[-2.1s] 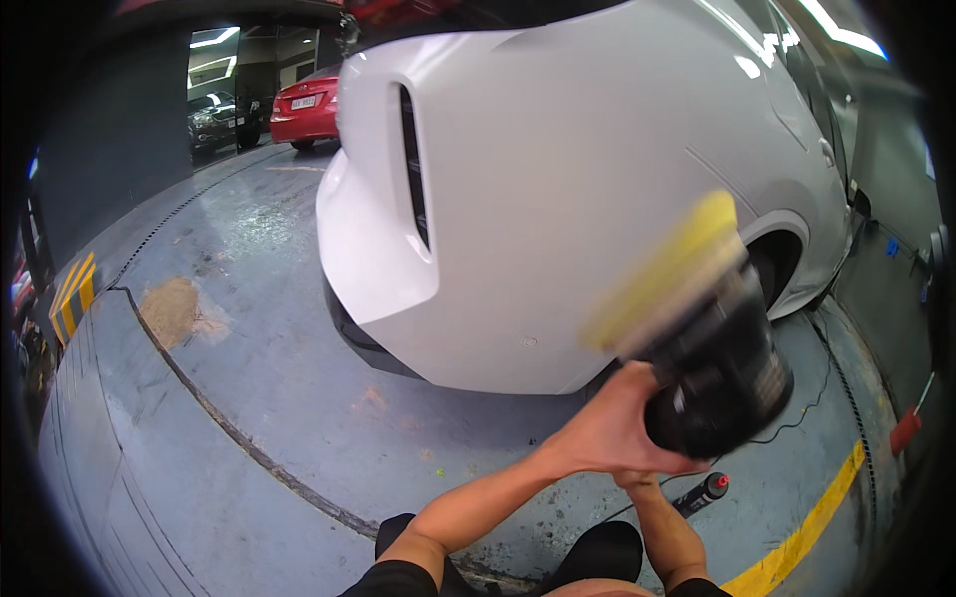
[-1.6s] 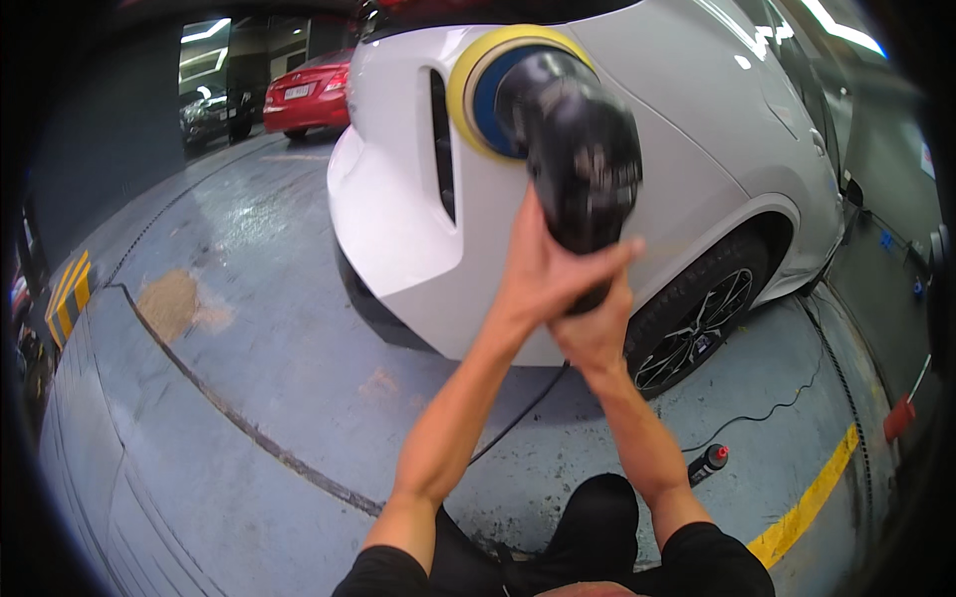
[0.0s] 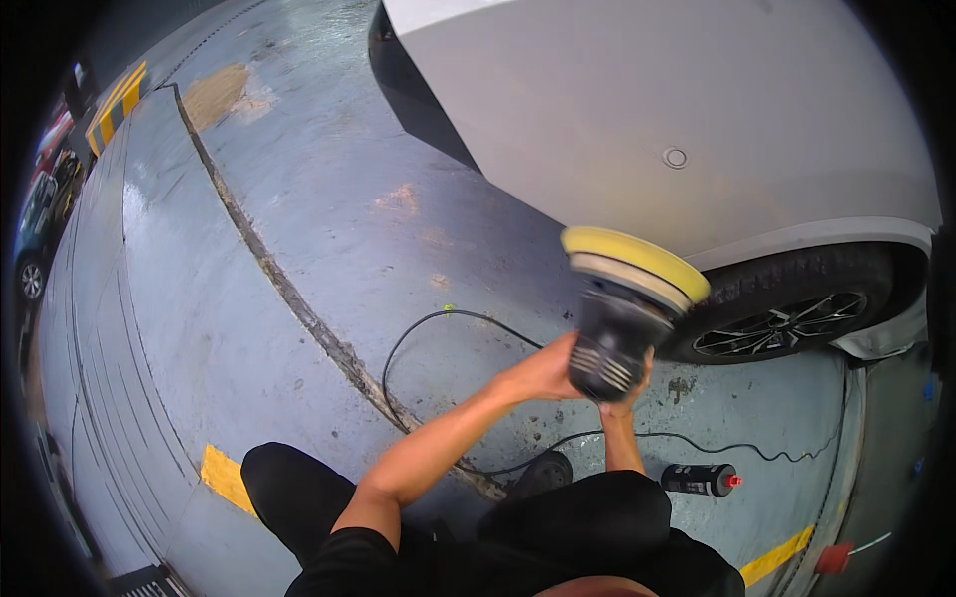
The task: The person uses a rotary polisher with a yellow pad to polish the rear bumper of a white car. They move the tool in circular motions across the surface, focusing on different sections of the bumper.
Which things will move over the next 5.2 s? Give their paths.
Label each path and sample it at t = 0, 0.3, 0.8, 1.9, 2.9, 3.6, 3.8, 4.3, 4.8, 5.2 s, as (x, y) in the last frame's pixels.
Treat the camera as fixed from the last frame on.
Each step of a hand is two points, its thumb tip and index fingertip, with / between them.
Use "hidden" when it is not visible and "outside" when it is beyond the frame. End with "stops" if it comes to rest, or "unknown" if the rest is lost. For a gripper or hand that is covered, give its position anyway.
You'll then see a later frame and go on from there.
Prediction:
black polisher with yellow pad: (624, 310) (530, 264) (505, 162) (697, 49) hidden hidden hidden (919, 221) (858, 238) (808, 257)
left hand: (607, 400)/(617, 332) (547, 368)/(558, 303) (526, 328)/(554, 232) (809, 234)/(779, 150) unknown
right hand: (587, 350)/(628, 323) (549, 332)/(587, 292) (516, 305)/(572, 248) (703, 278)/(771, 181) unknown

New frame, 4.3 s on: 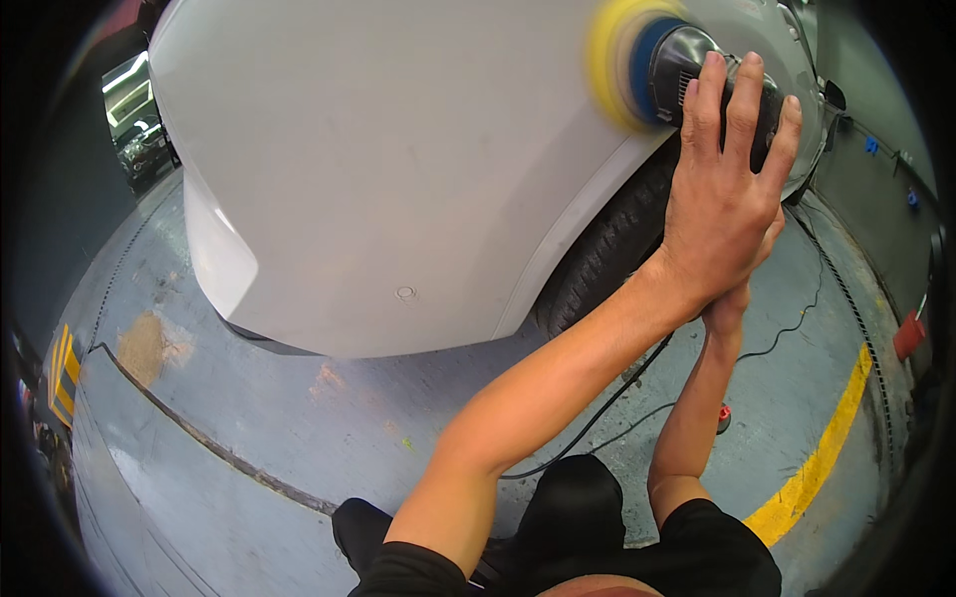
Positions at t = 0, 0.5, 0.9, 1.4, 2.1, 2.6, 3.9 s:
black polisher with yellow pad: (690, 82) (638, 170) (605, 230) (569, 291) (529, 348) (480, 368) (317, 380)
left hand: (759, 192)/(791, 110) (697, 268)/(728, 214) (665, 316)/(674, 286) (632, 362)/(617, 355) (578, 412)/(532, 414) (537, 415)/(453, 418) (365, 405)/(267, 406)
right hand: (746, 255)/(725, 212) (698, 285)/(682, 245) (657, 318)/(650, 284) (604, 352)/(599, 330) (563, 402)/(571, 362) (530, 413)/(537, 370) (397, 435)/(408, 368)

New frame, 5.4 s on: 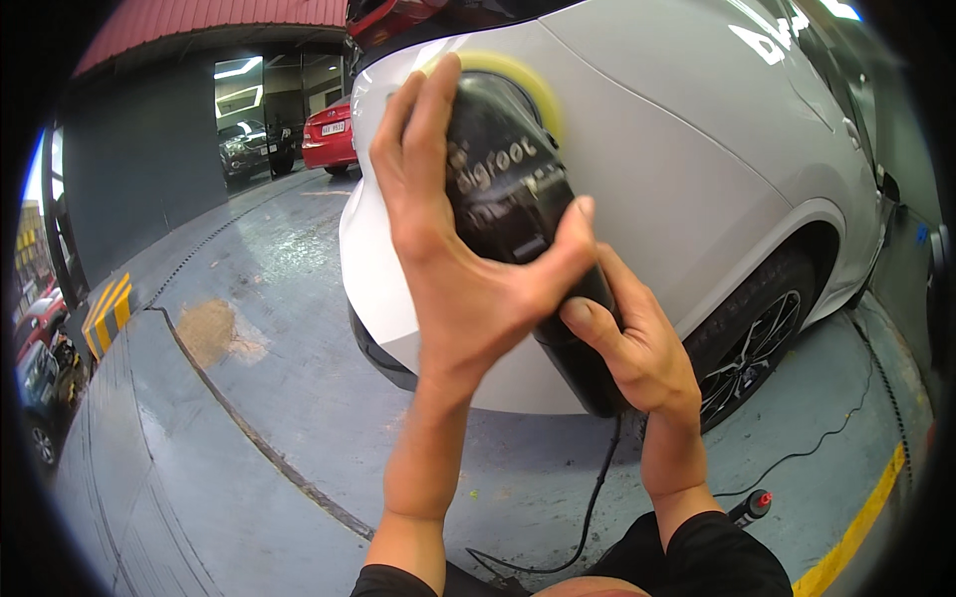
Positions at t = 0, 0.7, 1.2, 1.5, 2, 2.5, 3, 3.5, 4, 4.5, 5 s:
black polisher with yellow pad: (508, 194) (544, 135) (594, 188) (620, 207) (723, 235) (763, 242) (783, 230) (768, 238) (736, 280) (781, 253) (767, 269)
left hand: (556, 204)/(446, 60) (578, 94)/outside (639, 170)/(619, 59) (665, 222)/(641, 105) (750, 261)/(758, 177) (799, 255)/(808, 208) (826, 267)/(835, 227) (822, 287)/(830, 246) (794, 332)/(797, 289) (830, 308)/(838, 272) (809, 334)/(813, 301)
right hand: (563, 298)/(557, 263) (564, 226)/(548, 210) (604, 288)/(585, 254) (622, 324)/(612, 276) (723, 333)/(695, 286) (763, 331)/(735, 299) (799, 331)/(764, 306) (792, 346)/(766, 314) (781, 374)/(754, 341) (804, 367)/(788, 343) (807, 371)/(792, 352)

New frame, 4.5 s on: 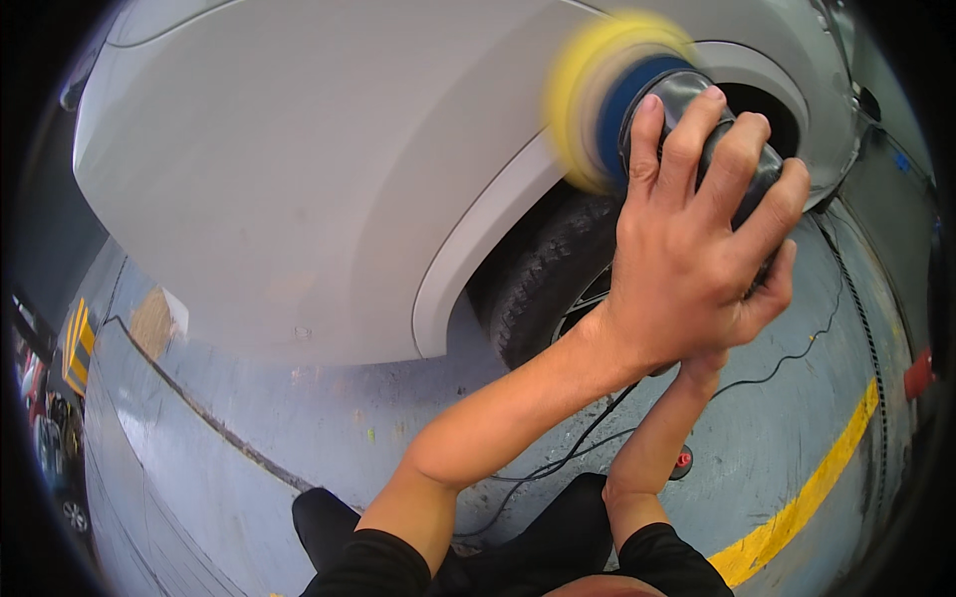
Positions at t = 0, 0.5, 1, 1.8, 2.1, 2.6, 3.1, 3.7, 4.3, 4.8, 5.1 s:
black polisher with yellow pad: (675, 131) (648, 157) (546, 221) (453, 331) (447, 355) (433, 380) (435, 388) (424, 396) (375, 399) (337, 403) (311, 407)
left hand: (769, 249)/(791, 179) (698, 309)/(699, 248) (557, 398)/(545, 351) (478, 435)/(457, 403) (477, 440)/(414, 406) (484, 430)/(392, 403) (480, 430)/(396, 404) (458, 434)/(386, 406) (402, 437)/(339, 410) (348, 439)/(305, 409) (313, 440)/(281, 407)
right hand: (730, 316)/(711, 268) (738, 319)/(720, 279) (660, 350)/(654, 307) (525, 432)/(532, 360) (509, 437)/(526, 366) (492, 437)/(501, 377) (493, 434)/(499, 382) (480, 436)/(483, 386) (437, 441)/(437, 391) (399, 446)/(402, 397) (372, 449)/(376, 398)

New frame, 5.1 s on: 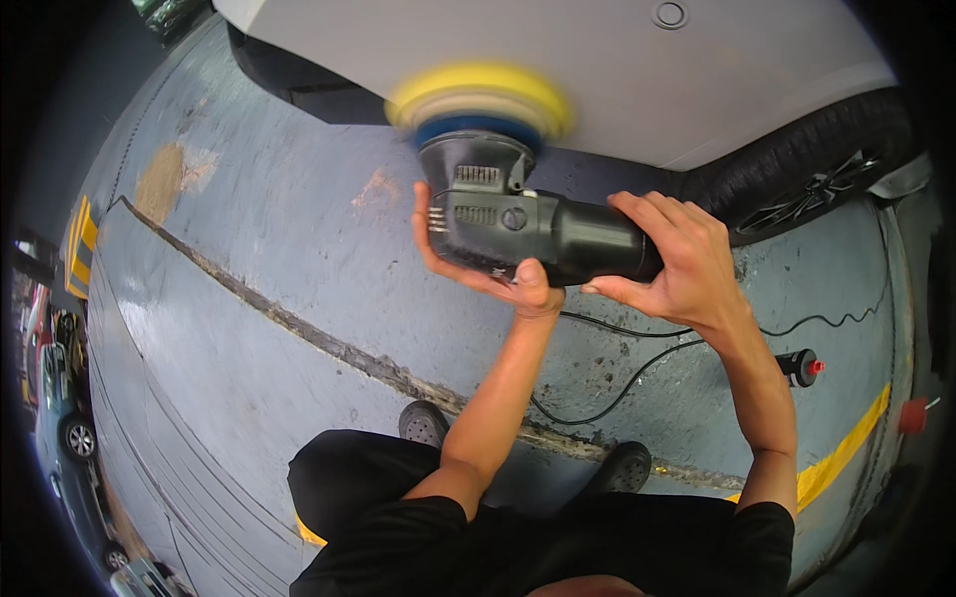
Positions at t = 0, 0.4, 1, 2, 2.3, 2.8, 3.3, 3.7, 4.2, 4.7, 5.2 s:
black polisher with yellow pad: (496, 201) (513, 199) (574, 206) (632, 180) (605, 169) (546, 157) (468, 138) (401, 131) (355, 127) (434, 107) (493, 102)
left hand: (527, 259)/(409, 207) (550, 260)/(423, 205) (630, 266)/(497, 208) (713, 268)/(621, 191) (689, 262)/(564, 173) (549, 247)/(449, 153) (429, 225)/(342, 133) (317, 227)/(271, 127) (245, 230)/(224, 110) (390, 190)/(297, 67) (524, 192)/(394, 35)
right hand: (590, 288)/(622, 201) (599, 290)/(630, 203) (640, 289)/(666, 215) (674, 296)/(689, 220) (652, 297)/(673, 212) (611, 297)/(634, 209) (558, 291)/(589, 193) (516, 279)/(543, 172) (453, 282)/(503, 174) (480, 277)/(534, 174) (512, 279)/(563, 180)

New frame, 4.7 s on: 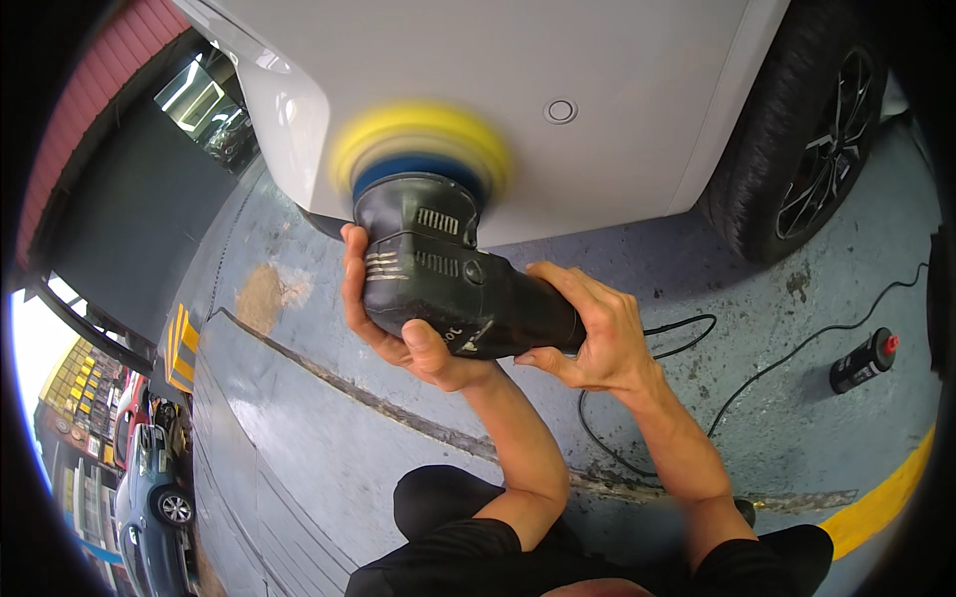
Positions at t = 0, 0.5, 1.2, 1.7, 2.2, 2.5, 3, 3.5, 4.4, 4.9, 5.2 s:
black polisher with yellow pad: (436, 254) (468, 242) (604, 197) (571, 200) (438, 271) (477, 247) (572, 214) (612, 168) (420, 228) (500, 153) (532, 115)
left hand: (406, 321)/(344, 253) (462, 312)/(384, 232) (644, 289)/(542, 193) (607, 287)/(511, 217) (411, 342)/(350, 269) (473, 330)/(396, 248) (637, 294)/(541, 196) (690, 267)/(647, 162) (378, 306)/(318, 233) (499, 233)/(379, 113) (562, 206)/(488, 56)
right hand: (510, 358)/(535, 271) (535, 355)/(559, 268) (634, 337)/(640, 268) (602, 332)/(617, 254) (518, 366)/(539, 286) (540, 363)/(566, 275) (609, 348)/(625, 261) (649, 335)/(631, 257) (516, 353)/(543, 254) (585, 330)/(605, 220) (613, 322)/(620, 205)

